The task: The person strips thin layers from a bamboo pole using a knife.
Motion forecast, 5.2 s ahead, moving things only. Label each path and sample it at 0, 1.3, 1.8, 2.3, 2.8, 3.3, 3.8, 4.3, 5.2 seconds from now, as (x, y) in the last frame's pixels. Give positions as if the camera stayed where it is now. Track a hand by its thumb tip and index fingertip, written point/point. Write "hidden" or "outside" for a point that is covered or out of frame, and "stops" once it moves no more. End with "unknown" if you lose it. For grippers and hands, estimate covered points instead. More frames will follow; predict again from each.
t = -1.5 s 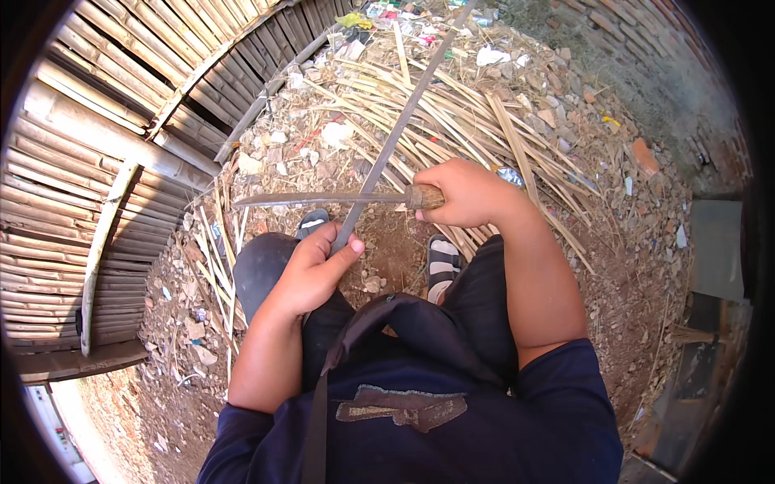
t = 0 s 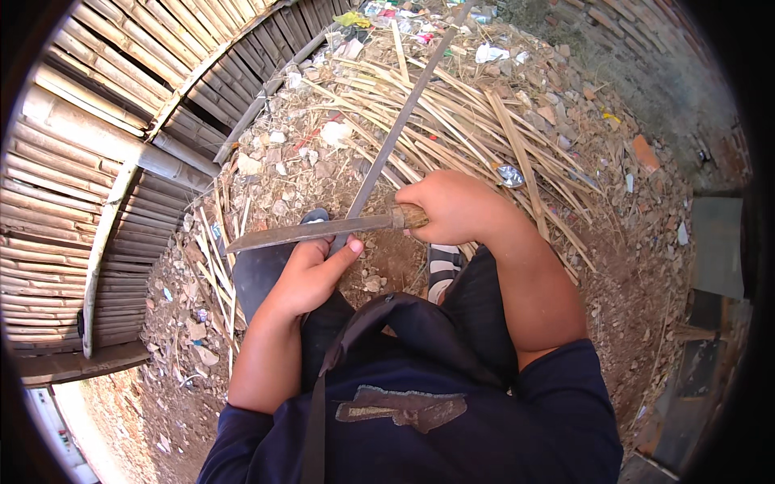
long knife with wooden handle: (329, 229) (345, 155) (325, 190) (321, 166) (328, 164) (389, 75) (341, 156) (334, 162) (357, 123)
long gray bamboo strip: (395, 133) (400, 122) (400, 121) (394, 126) (398, 121) (406, 107) (402, 97) (401, 102) (407, 102)
left hand: (361, 245)/(359, 249) (359, 243)/(357, 249) (358, 254)/(349, 254) (356, 260)/(347, 251) (356, 255)/(347, 246) (360, 256)/(347, 245) (357, 246)/(349, 239) (360, 249)/(348, 243) (366, 247)/(351, 245)
right hand: (411, 230)/(412, 209) (430, 180)/(432, 161) (417, 202)/(416, 185) (411, 191)/(407, 180) (415, 190)/(408, 174) (432, 140)/(434, 127) (411, 193)/(418, 181) (407, 188)/(410, 176) (421, 169)/(429, 158)

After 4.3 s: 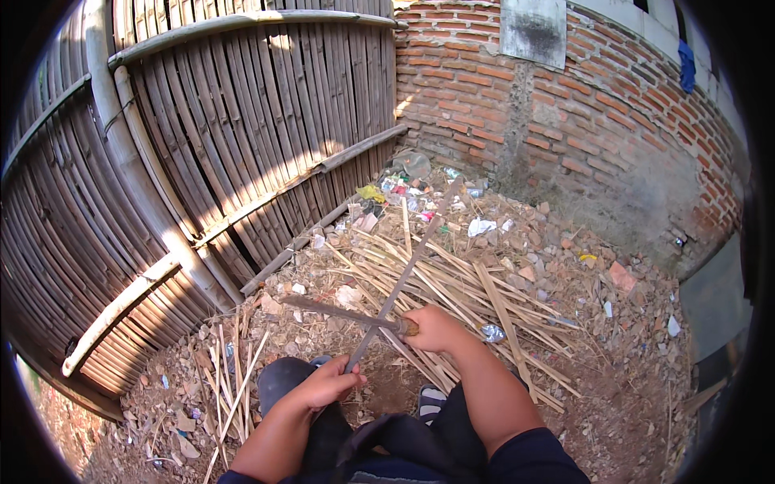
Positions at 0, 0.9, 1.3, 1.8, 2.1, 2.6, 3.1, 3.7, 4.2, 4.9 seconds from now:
long knife with wooden handle: (351, 316) (371, 289) (360, 297) (361, 299) (361, 300) (361, 301) (361, 302) (361, 303) (356, 314) (358, 294)
right hand: (404, 339)/(406, 332) (414, 326)/(421, 319) (407, 331)/(410, 319) (407, 333)/(412, 320) (406, 333)/(414, 322) (407, 334)/(414, 323) (405, 336)/(414, 324) (406, 337)/(415, 325) (405, 344)/(413, 333) (404, 330)/(410, 322)

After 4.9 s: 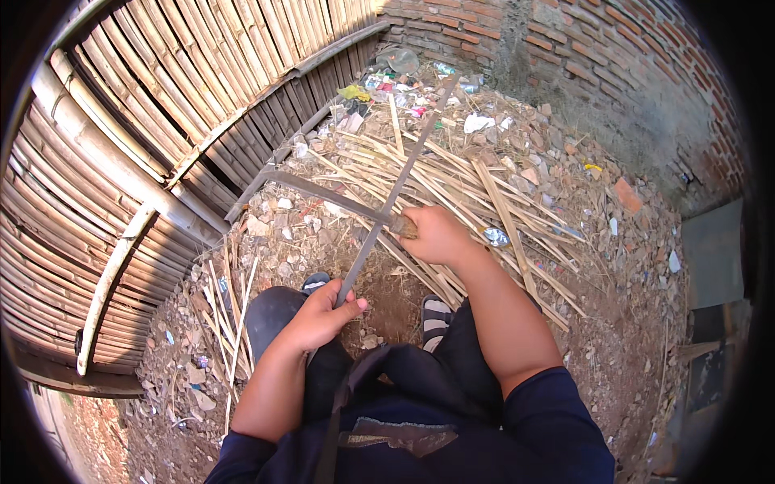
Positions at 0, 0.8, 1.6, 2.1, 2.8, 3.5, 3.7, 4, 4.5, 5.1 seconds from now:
long knife with wooden handle: (344, 202) (346, 224) (376, 163) (376, 187) (397, 184) (355, 226) (343, 248) (378, 199) (402, 172) (376, 192)
long gray bamboo strip: (395, 194) (404, 198) (395, 194) (398, 195) (401, 202) (405, 208) (403, 206) (406, 201) (406, 204) (396, 210)
left hand: (366, 302)/(350, 301) (371, 319)/(355, 315) (361, 310)/(348, 309) (366, 305)/(353, 304) (373, 308)/(359, 307) (373, 305)/(366, 307) (370, 304)/(363, 306) (370, 301)/(362, 302) (371, 307)/(362, 308) (365, 308)/(356, 311)
right hand: (401, 241)/(406, 230) (422, 251)/(426, 239) (420, 222)/(427, 212) (426, 234)/(429, 220) (433, 237)/(438, 220) (413, 256)/(420, 240) (411, 271)/(414, 254) (427, 244)/(435, 229) (440, 227)/(444, 211) (425, 239)/(428, 225)

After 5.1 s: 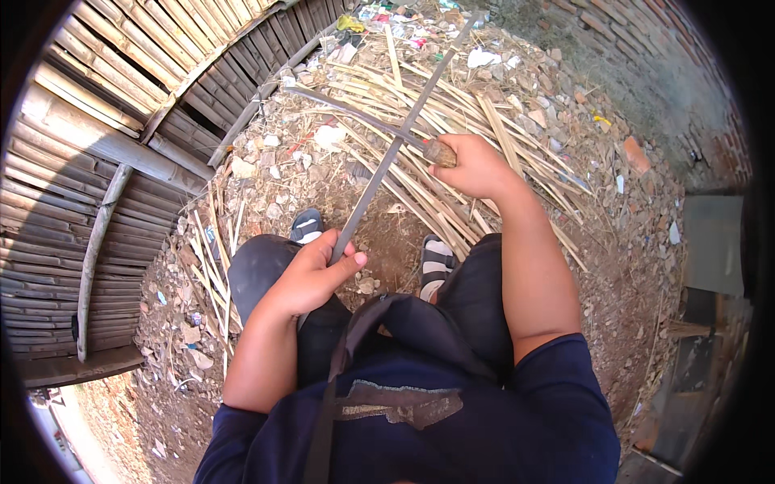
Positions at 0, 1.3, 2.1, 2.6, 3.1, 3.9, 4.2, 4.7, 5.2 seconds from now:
long knife with wooden handle: (373, 122) (387, 106) (384, 106) (351, 145) (328, 190) (332, 179) stops
right hand: (430, 176)/(433, 160) (431, 166)/(441, 153) (431, 164)/(441, 150) (418, 193)/(426, 179) (405, 208)/(412, 192) (410, 207)/(417, 191) (410, 207)/(415, 190) stops

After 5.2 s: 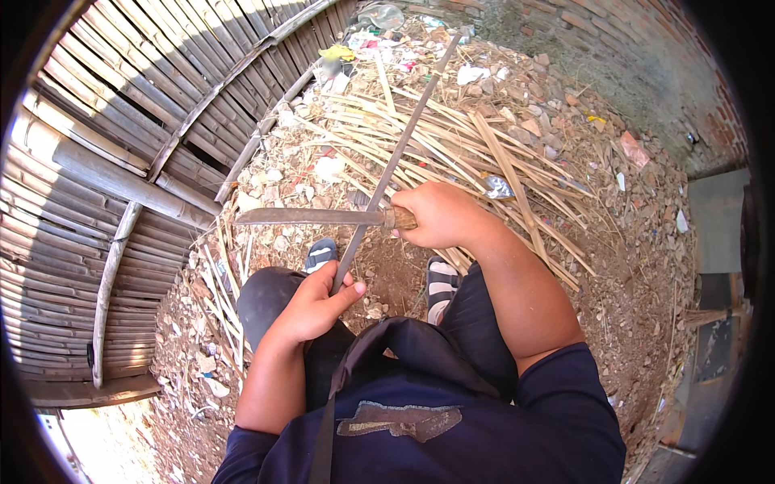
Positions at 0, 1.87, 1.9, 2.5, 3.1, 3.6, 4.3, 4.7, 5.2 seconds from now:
long knife with wooden handle: (327, 217) (318, 242) (319, 236) (335, 198) (328, 220) (327, 212) (326, 209) (325, 214) (324, 216)
right hand: (401, 235)/(403, 217) (400, 239)/(395, 221) (400, 239)/(397, 221) (408, 221)/(414, 205) (404, 234)/(408, 217) (404, 227)/(408, 210) (403, 228)/(404, 209) stops

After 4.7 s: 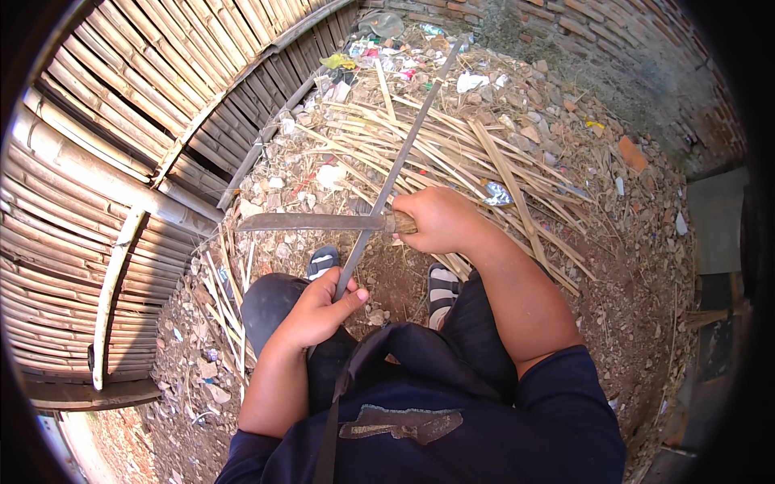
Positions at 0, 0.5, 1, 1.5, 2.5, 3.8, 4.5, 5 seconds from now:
long knife with wooden handle: (328, 221) (327, 224) (326, 229) (326, 230) (326, 233) (365, 171) (345, 221) (340, 234)
right hand: (403, 239)/(400, 219) (402, 240)/(404, 220) (399, 243)/(402, 225) (398, 244)/(400, 226) (396, 247)/(399, 229) (429, 215)/(430, 196) (421, 239)/(422, 220) (417, 245)/(420, 226)

